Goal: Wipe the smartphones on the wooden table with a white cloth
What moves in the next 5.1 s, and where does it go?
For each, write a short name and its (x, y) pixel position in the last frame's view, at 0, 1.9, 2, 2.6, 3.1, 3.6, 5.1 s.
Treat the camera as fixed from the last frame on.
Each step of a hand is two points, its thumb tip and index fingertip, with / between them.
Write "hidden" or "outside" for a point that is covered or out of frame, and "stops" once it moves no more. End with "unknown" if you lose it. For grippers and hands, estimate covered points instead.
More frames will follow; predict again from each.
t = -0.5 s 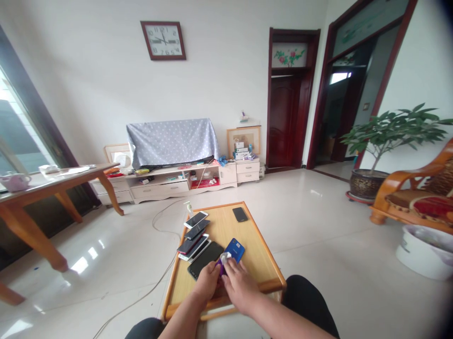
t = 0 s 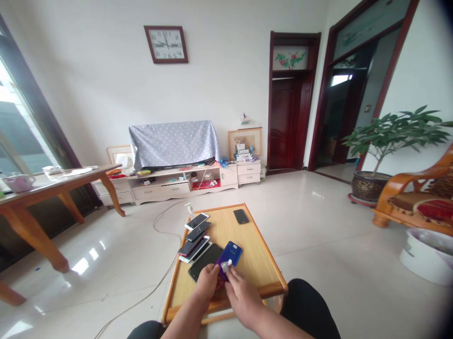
blue-purple smartphone: (229, 259) (235, 265) (235, 269) (235, 276) (235, 272) stops
small white cloth: (226, 266) hidden (251, 258) (245, 270) (243, 268) hidden (245, 269)
left hand: (222, 261)/(220, 273) (225, 273)/(226, 279) (226, 277)/(227, 279) (230, 300)/(230, 294) (227, 292)/(220, 267) (226, 291)/(213, 262) (228, 292)/(222, 270)

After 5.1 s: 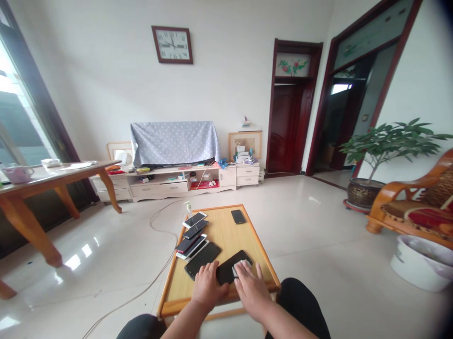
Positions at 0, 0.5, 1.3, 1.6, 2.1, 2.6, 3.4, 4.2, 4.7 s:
blue-purple smartphone: (233, 267) (234, 260) (234, 248) (229, 250) (220, 240) (227, 227) (235, 213) stops
small white cloth: (240, 266) (241, 258) (247, 249) stops
left hand: (224, 285)/(219, 264) (234, 278)/(229, 252) (240, 254)/(230, 248) (227, 244)/(228, 248) (213, 237)/(214, 238) (204, 228)/(208, 228) (191, 220)/(194, 224) (191, 222)/(193, 226) unknown
right hand: (240, 276)/(235, 263) (249, 261)/(243, 252) (240, 244)/(238, 241) unknown

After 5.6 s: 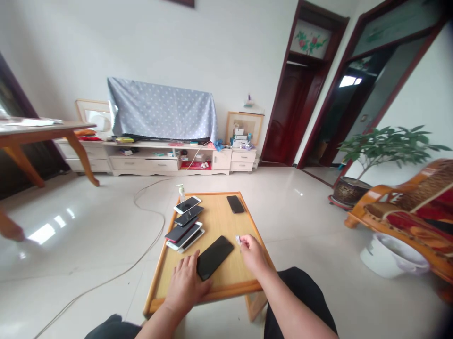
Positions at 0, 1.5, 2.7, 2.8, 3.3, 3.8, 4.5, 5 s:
large black smartphone: (214, 257) (207, 266) (209, 265) (212, 262) (212, 262) (213, 262) (211, 265) (215, 252)
small white cloth: (240, 240) (206, 248) (220, 245) (201, 262) (206, 254) (201, 271) (221, 252) (222, 249)
left hand: (205, 280)/(199, 252) (198, 290)/(190, 259) (200, 291)/(192, 257) (200, 289)/(191, 257) (201, 289)/(193, 258) (202, 289)/(194, 261) (201, 292)/(202, 275) (201, 276)/(203, 275)
right hand: (242, 244)/(238, 242) (204, 261)/(201, 251) (219, 264)/(214, 252) (206, 277)/(199, 264) (210, 273)/(205, 258) (211, 289)/(203, 276) (228, 273)/(218, 263) (220, 261)/(214, 260)

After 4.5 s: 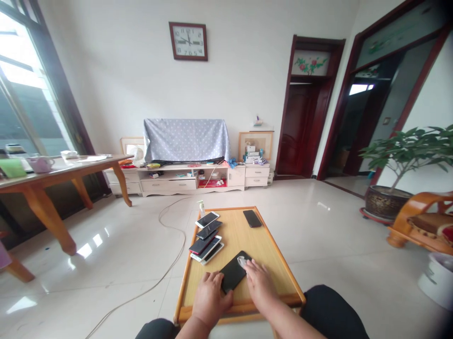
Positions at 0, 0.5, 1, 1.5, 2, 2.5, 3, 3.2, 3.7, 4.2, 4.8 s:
large black smartphone: (234, 272) (237, 260) (244, 260) (253, 260) (259, 271) (251, 271) (252, 258) (249, 251) (249, 247) (243, 249) (246, 272)
small white cloth: (242, 261) (243, 256) (241, 259) (244, 279) (247, 277) (243, 284) (251, 268) (254, 261) (254, 271) (257, 297) (274, 264)
left hand: (226, 293)/(226, 278) (226, 277)/(227, 277) unknown
right hand: (249, 278)/(240, 269) (241, 263)/(236, 263) (243, 250)/(241, 252) (250, 265)/(249, 267) (254, 263)/(254, 265) (250, 285)/(247, 286) unknown

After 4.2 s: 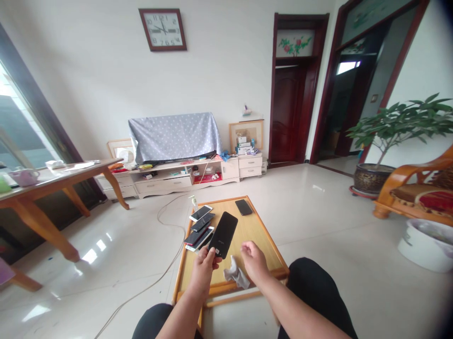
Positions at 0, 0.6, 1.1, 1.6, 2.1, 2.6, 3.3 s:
large black smartphone: (223, 234) (227, 254) (229, 258) (224, 257) (219, 258) (220, 257) (225, 249)
small white cloth: (236, 274) (253, 245) (246, 249) (235, 244) (224, 240) (227, 241) (211, 252)
left hand: (216, 249)/(216, 250) (213, 261)/(214, 255) (215, 279)/(221, 266) (217, 275)/(210, 252) (214, 275)/(206, 250) (215, 272)/(207, 249) (213, 267)/(208, 245)
right hand: (241, 249)/(241, 249) (253, 246)/(252, 249) (251, 248)/(250, 254) (235, 249)/(234, 251) (222, 252)/(221, 247) (226, 252)/(226, 246) (213, 263)/(208, 257)

